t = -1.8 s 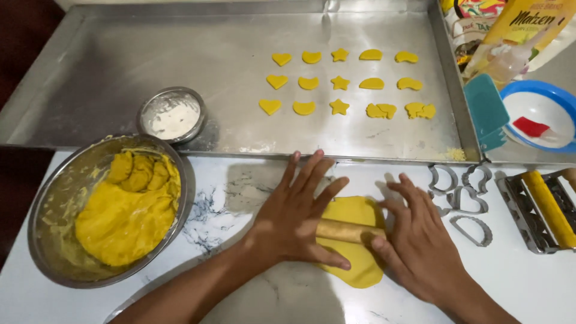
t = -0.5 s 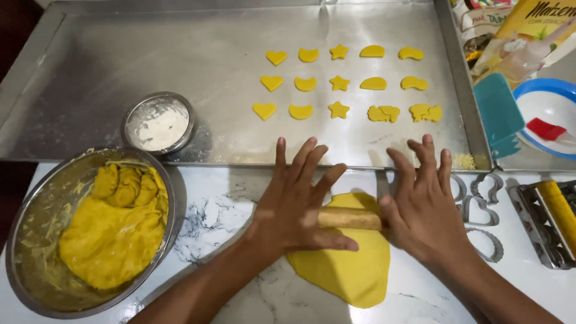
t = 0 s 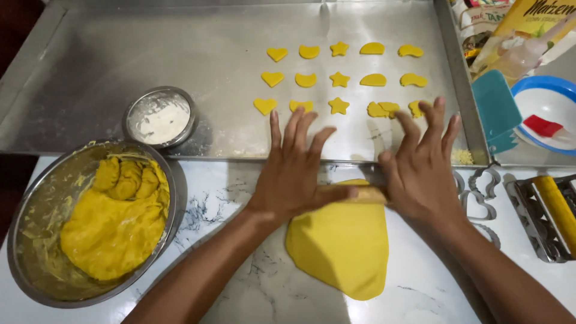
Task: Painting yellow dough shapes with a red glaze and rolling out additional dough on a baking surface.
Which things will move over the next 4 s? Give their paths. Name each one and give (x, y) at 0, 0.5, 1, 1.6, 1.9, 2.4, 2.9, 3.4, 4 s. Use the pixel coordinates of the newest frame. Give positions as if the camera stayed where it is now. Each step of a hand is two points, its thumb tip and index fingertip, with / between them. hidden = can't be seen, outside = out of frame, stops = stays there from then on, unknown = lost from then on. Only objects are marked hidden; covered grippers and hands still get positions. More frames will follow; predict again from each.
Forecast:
wooden rolling pin: (349, 193) (351, 187) (349, 227) (352, 256) (347, 235) (353, 227) (358, 278) (453, 237) (465, 159)
flat sheet of yellow dough: (340, 241) (342, 244) (345, 243) (343, 245) (342, 251) (343, 249) (345, 242) (352, 265) (366, 272)
left hand: (357, 195)/(325, 126) (357, 179)/(324, 118) (348, 251)/(322, 176) (337, 259)/(322, 213) (341, 217)/(326, 162) (358, 212)/(349, 171) (371, 206)/(369, 200) (396, 225)/(390, 220) (318, 264)/(322, 232)
right hand: (383, 152)/(401, 118) (383, 140)/(406, 104) (378, 239)/(387, 190) (376, 278)/(391, 249) (376, 229)/(392, 189) (376, 241)/(377, 205) (396, 299)/(396, 269) (398, 294)/(421, 259) (429, 248)/(448, 227)

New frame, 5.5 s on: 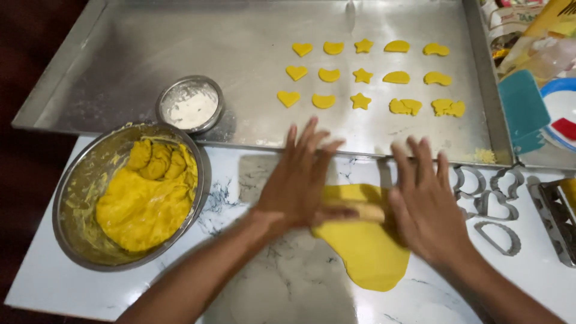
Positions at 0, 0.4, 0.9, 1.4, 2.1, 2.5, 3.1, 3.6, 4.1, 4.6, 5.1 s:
wooden rolling pin: (355, 211) (358, 211) (359, 206) (360, 203) (362, 204) (370, 176) (365, 206) (365, 193) (365, 252) (368, 251) (424, 261)
flat sheet of yellow dough: (362, 236) (366, 237) (368, 229) (368, 229) (368, 224) (365, 226) (366, 227) (367, 223) (359, 222) (367, 229) (363, 233)
left hand: (360, 217)/(336, 138) (366, 221)/(347, 137) (363, 218)/(334, 142) (371, 221)/(341, 127) (372, 227)/(327, 135) (379, 167)/(323, 82) (370, 228)/(336, 146) (374, 205)/(329, 125) (354, 293)/(334, 244) (391, 238)/(387, 200) (393, 200)/(412, 191)
right hand: (392, 190)/(399, 147) (400, 181)/(411, 137) (400, 185)/(413, 139) (397, 187)/(416, 139) (403, 191)/(420, 146) (404, 130)/(435, 88) (401, 200)/(416, 155) (396, 188)/(414, 139) (401, 278)/(401, 252) (397, 264)/(400, 234) (459, 300)/(461, 278)

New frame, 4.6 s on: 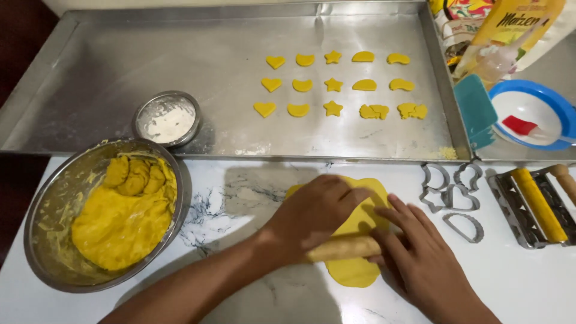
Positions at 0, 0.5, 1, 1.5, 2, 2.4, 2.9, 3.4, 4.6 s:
wooden rolling pin: (347, 248) (402, 256) (425, 216) (483, 190) (391, 137) (347, 217) (346, 207) (344, 215) (346, 177)
flat sheet of yellow dough: (344, 227) (342, 232) (343, 235) (374, 252) (346, 236) (340, 238) (344, 239) (345, 237) (346, 230)
left hand: (365, 233)/(360, 198) (368, 200)/(384, 189) (363, 208)/(369, 201) (349, 244)/(366, 227) (302, 193)/(302, 186) (318, 212)/(298, 169) (343, 200)/(317, 132) (345, 242)/(321, 158) (346, 160)/(312, 104)
right hand: (374, 259)/(374, 230) (435, 289)/(437, 269) (385, 278)/(395, 244) (405, 266)/(425, 251) (384, 193)/(403, 184) (368, 237)/(376, 215) (366, 191)/(381, 154) (371, 205)/(382, 161) (369, 138)/(393, 92)

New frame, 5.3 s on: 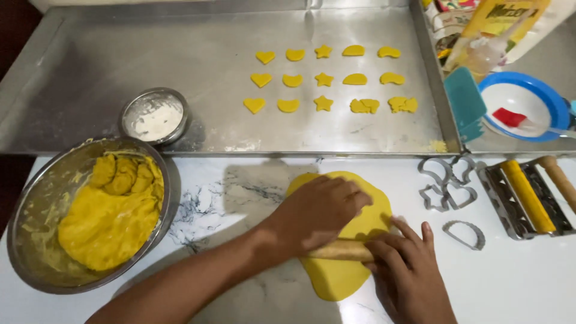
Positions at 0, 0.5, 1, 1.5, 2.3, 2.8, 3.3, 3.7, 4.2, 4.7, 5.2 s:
wooden rolling pin: (344, 250) (398, 271) (428, 208) (488, 174) (343, 194) (334, 215) (335, 198) (335, 212) (336, 198) (336, 264) (349, 202)
flat sheet of yellow dough: (338, 234) (336, 232) (343, 243) (367, 216) (335, 225) (334, 226) (335, 219) (335, 229) (338, 219) (338, 220) (336, 223)
left hand: (366, 243)/(365, 204) (380, 215)/(387, 205) (388, 213)/(384, 203) (346, 196)/(346, 173) (310, 195)/(277, 160) (334, 240)/(311, 148) (334, 210)/(297, 126) (339, 231)/(300, 143) (337, 200)/(288, 123) (319, 302)/(303, 252) (308, 211)/(307, 193)
right hand: (372, 265)/(371, 242) (435, 307)/(430, 276) (370, 279)/(392, 239) (393, 248)/(418, 229) (368, 218)/(374, 183) (345, 216)/(355, 159) (361, 179)/(380, 129) (360, 197)/(375, 147) (364, 177)/(383, 132) (381, 282)/(381, 249) (401, 219)/(391, 194)

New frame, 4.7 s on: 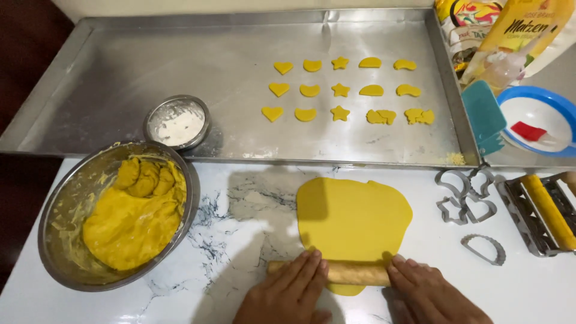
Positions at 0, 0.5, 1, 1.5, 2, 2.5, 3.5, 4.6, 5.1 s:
wooden rolling pin: (349, 274) (364, 212) (362, 151) (363, 157) (369, 156) (364, 157) stops
metal dough cutter with yellow handle: (547, 212) (547, 212) (547, 212) (547, 212) (547, 212) (543, 209) (357, 198) (357, 206) (358, 206)
left hand: (334, 312)/(317, 260) (324, 219)/(323, 202) (330, 157)/(339, 141) (328, 158)/(336, 149) (344, 165)/(343, 151) (355, 195)/(359, 177) (326, 227)/(322, 210) (325, 223)/(325, 195) (325, 223)/(322, 197)
right hand: (396, 294)/(396, 261) (417, 231)/(407, 206) (403, 158)/(400, 141) (404, 159)/(399, 144) (562, 167)/(564, 153) (536, 209)/(555, 200) (358, 207)/(348, 184) (392, 191)/(392, 187) (392, 223)/(385, 200)

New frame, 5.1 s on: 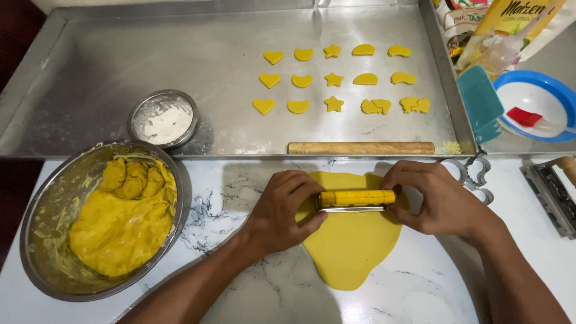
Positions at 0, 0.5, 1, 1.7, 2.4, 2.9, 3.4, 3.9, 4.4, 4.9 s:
metal dough cutter with yellow handle: (356, 199) (352, 200) (345, 200) stops
left hand: (322, 218)/(319, 191) (320, 216)/(320, 192) (319, 217)/(312, 199) (319, 213)/(311, 196) (321, 217)/(313, 201) (321, 219)/(313, 198) (322, 221)/(316, 200) (322, 220)/(316, 204) stops
right hand: (390, 215)/(383, 191) (375, 181)/(373, 177) (315, 186)/(331, 188) (321, 206)/(335, 199) (321, 202)/(335, 198) (321, 200)/(333, 197) stops

